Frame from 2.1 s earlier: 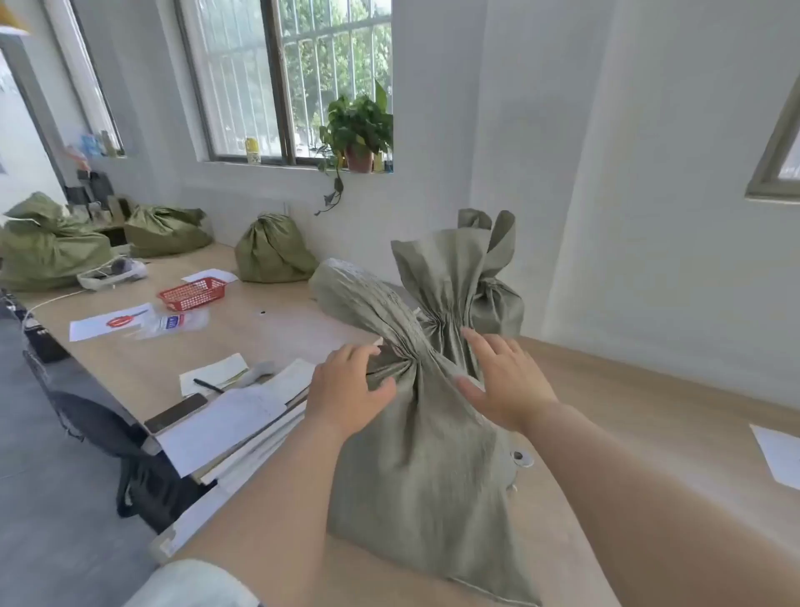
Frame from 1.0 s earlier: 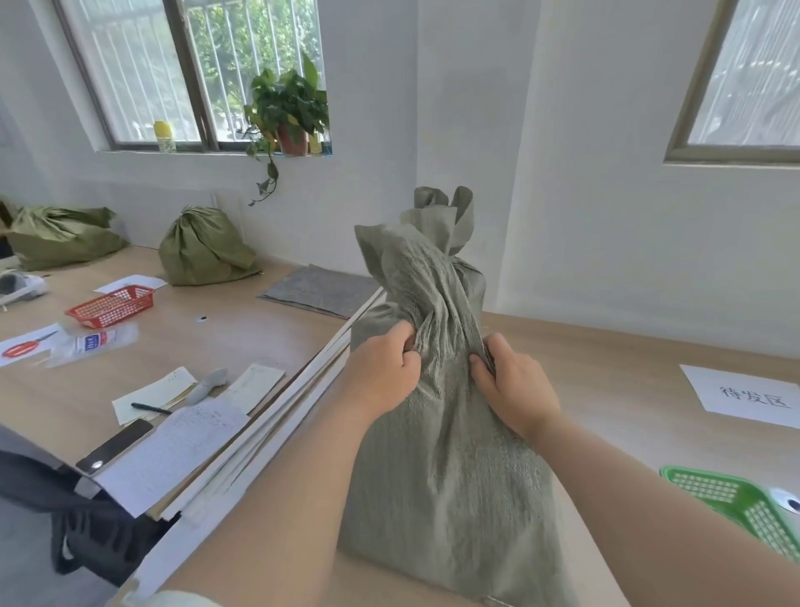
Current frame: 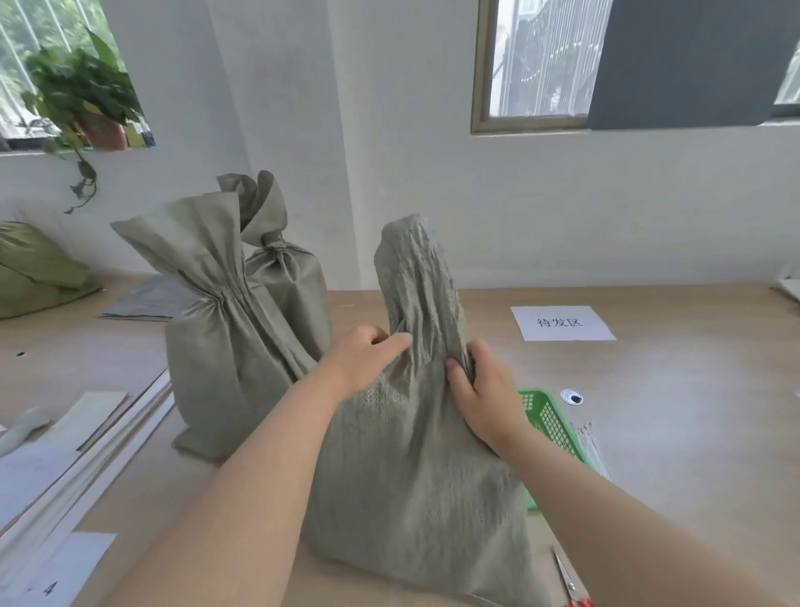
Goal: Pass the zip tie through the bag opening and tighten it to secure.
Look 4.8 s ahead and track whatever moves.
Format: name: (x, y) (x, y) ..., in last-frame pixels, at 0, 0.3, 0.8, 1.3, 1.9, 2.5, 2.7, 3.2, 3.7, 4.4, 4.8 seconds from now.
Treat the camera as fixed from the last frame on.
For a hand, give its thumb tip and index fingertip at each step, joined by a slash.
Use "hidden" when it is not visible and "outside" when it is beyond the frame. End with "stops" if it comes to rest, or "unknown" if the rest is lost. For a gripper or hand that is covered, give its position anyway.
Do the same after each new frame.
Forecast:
gray-green woven sack: (419, 451) (421, 447) (416, 442) (445, 436) (448, 423) (449, 427) (460, 422) (477, 416) (479, 411) (473, 409) (471, 413)
left hand: (410, 335)/(385, 355) (454, 354)/(408, 348) (437, 352)/(430, 338) (445, 361)/(439, 362) (441, 352)/(450, 359) (474, 329)/(443, 342) (489, 329)/(456, 343) (513, 333)/(477, 341) (517, 336)/(482, 339) (509, 337)/(476, 337) (502, 336)/(471, 338)
right hand: (452, 362)/(467, 371) (435, 359)/(424, 351) (393, 346)/(419, 319) (440, 303)/(454, 271) (417, 298)/(438, 300) (474, 340)/(483, 309) (529, 375)/(536, 349) (610, 477)/(611, 455) (616, 497)/(615, 490) (619, 498)/(620, 502) (628, 493)/(632, 505)

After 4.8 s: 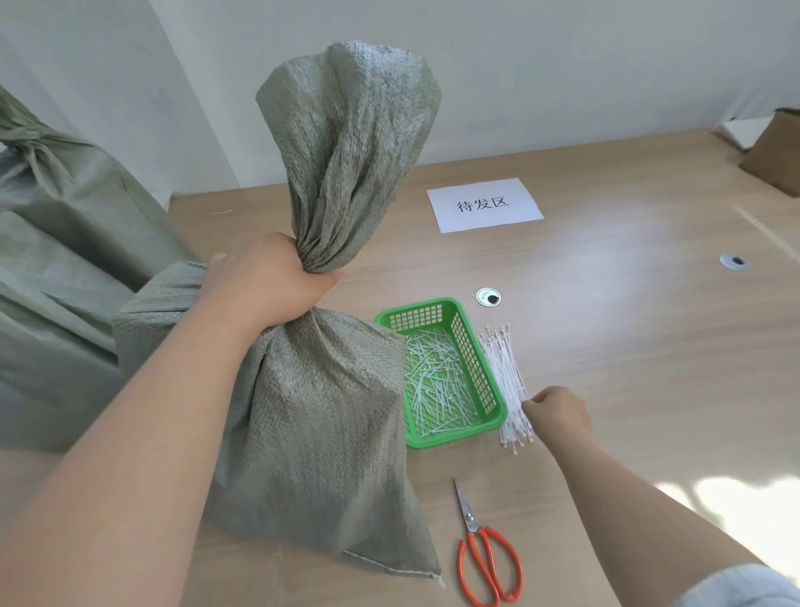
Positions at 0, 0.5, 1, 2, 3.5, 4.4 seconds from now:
gray-green woven sack: (319, 378) (271, 410) (206, 419) (198, 441) (176, 423) (190, 448)
white zip tie: hidden (467, 289) (282, 261) (35, 282) (188, 332) (144, 373)
left hand: (346, 264)/(309, 267) (265, 294)/(258, 309) (193, 305)/(209, 308) (190, 305)/(173, 317) (187, 324)/(189, 298) (151, 320)/(171, 324)
right hand: (534, 412)/(537, 424) (510, 337)/(504, 338) (305, 285)/(298, 290) (208, 335)/(232, 369) (198, 339)/(172, 332) (51, 423)/(146, 391)

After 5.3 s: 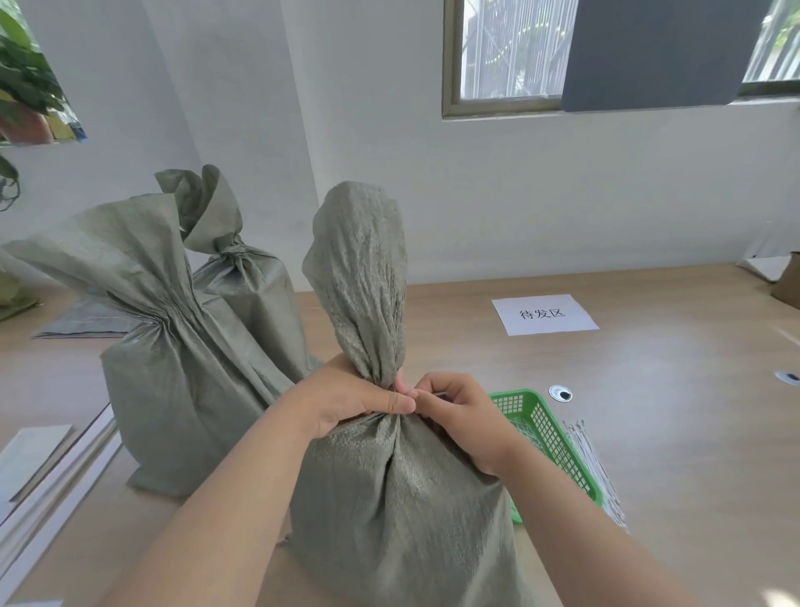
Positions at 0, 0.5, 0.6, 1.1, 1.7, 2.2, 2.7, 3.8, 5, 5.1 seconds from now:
white zip tie: (410, 400) (411, 375) (409, 372) (408, 371) (407, 382) (413, 384) (412, 386) (414, 396) stops
left hand: (416, 413)/(404, 394) (405, 382)/(411, 383) (407, 379)/(411, 381) (398, 374)/(404, 381) (405, 369)/(397, 385) (408, 390)/(404, 390) stops
right hand: (406, 393)/(417, 412) (416, 398)/(405, 387) (416, 394)/(404, 386) (405, 389)/(400, 382) (416, 381)/(409, 376) (421, 382)/(409, 382) (421, 382)/(410, 383) (425, 388)/(412, 386) stops

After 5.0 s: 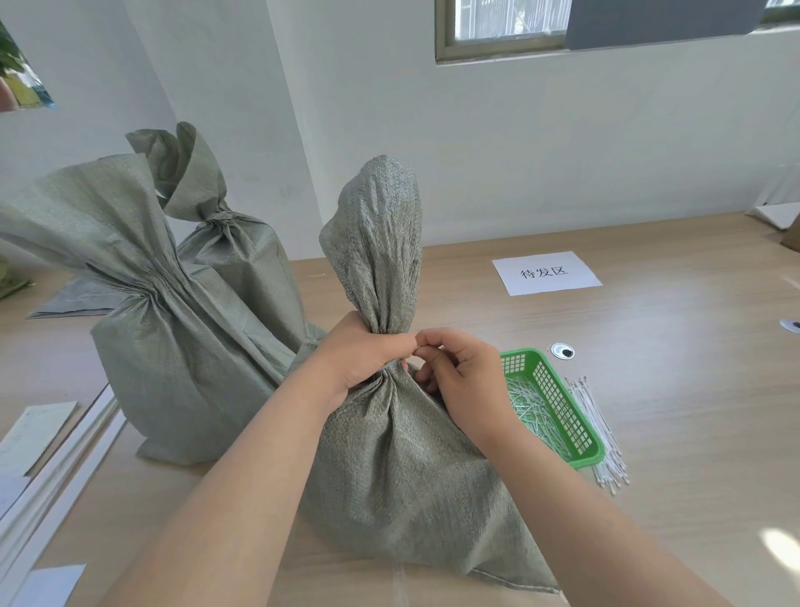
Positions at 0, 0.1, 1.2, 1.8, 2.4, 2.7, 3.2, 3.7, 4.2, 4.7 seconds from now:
white zip tie: (414, 358) (414, 358) (415, 357) (417, 359) (404, 362) (414, 362) (414, 369) (415, 376) (416, 360) (400, 368)
left hand: (410, 354)/(401, 346) (408, 353)/(399, 346) (410, 350)/(404, 348) (417, 359)/(407, 359) (413, 350)/(405, 352) (415, 370)/(407, 361) (402, 372)/(398, 372) (412, 375)/(405, 370) (394, 369)/(385, 370) (396, 371)/(396, 365)
right hand: (425, 350)/(412, 347) (425, 348)/(412, 346) (427, 345)/(413, 347) (426, 351)/(422, 358) (415, 353)/(418, 372) (416, 355)/(421, 375) (424, 357)/(425, 373) (417, 368)/(412, 374) (449, 353)/(444, 363) (408, 366)/(405, 371)

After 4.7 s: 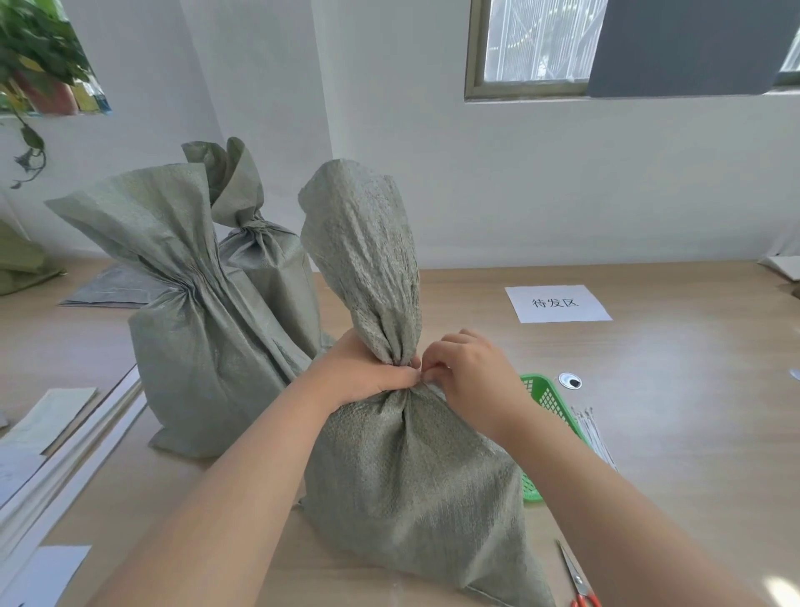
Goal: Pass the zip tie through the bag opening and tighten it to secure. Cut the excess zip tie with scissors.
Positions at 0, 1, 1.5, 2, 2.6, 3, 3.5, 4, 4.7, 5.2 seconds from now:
gray-green woven sack: (404, 438) (406, 436) (408, 432) (411, 417) (413, 413) (416, 413) (413, 417) (419, 415) (412, 412) (412, 410)
white zip tie: (420, 374) (422, 370) (431, 367) (439, 354) (440, 349) (443, 351) (438, 351) (440, 341) stops
red-handled scissors: (581, 589) (581, 589) (581, 589) (581, 589) (584, 589) (586, 589) (595, 568) (584, 415) (506, 388) (483, 376)
left hand: (417, 376)/(416, 371) (417, 370)/(420, 371) (419, 370)/(425, 360) (423, 363)/(423, 356) (421, 358)/(421, 355) (428, 365)/(421, 358) (422, 362)/(424, 353) (426, 347)/(418, 326) (430, 347)/(421, 325) (436, 344)/(426, 325)
right hand: (426, 373)/(424, 378) (434, 369)/(462, 377) (448, 369)/(442, 372) (543, 429)/(528, 412) (582, 604)/(577, 585) (581, 599)/(594, 605) (587, 600)/(591, 573) (539, 412)/(548, 400) (443, 372)/(449, 393) (435, 370)/(443, 391)

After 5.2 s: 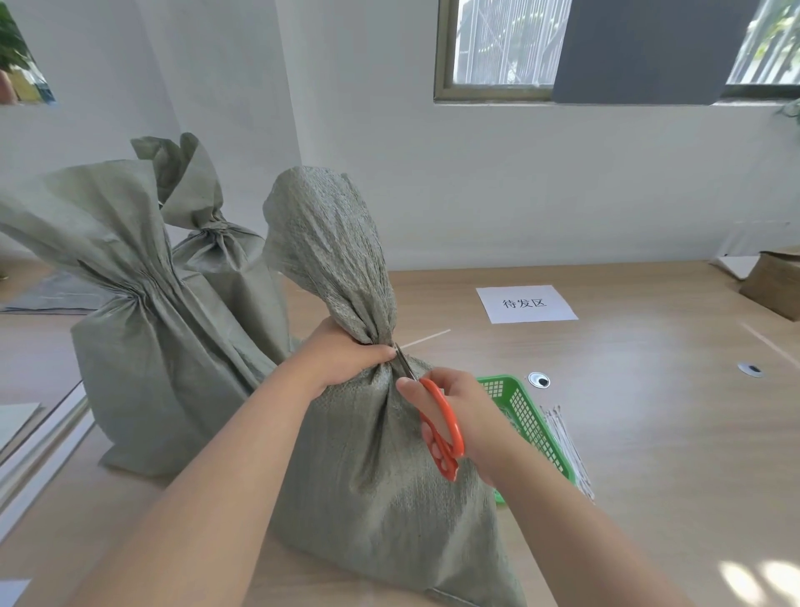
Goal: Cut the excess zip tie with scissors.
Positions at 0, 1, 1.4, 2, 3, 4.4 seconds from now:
red-handled scissors: (429, 400) (413, 418) (411, 420) (414, 422) (498, 400) outside
left hand: (400, 351)/(392, 331) (395, 357)/(396, 334) (395, 359)/(397, 334) (394, 360)/(392, 336) (391, 361)/(389, 336) (394, 352)/(383, 318)
right hand: (400, 379)/(409, 399) (392, 399)/(404, 417) (390, 401)/(406, 396) (389, 392)/(410, 400) (469, 374)/(488, 373) (514, 512)/(518, 508)

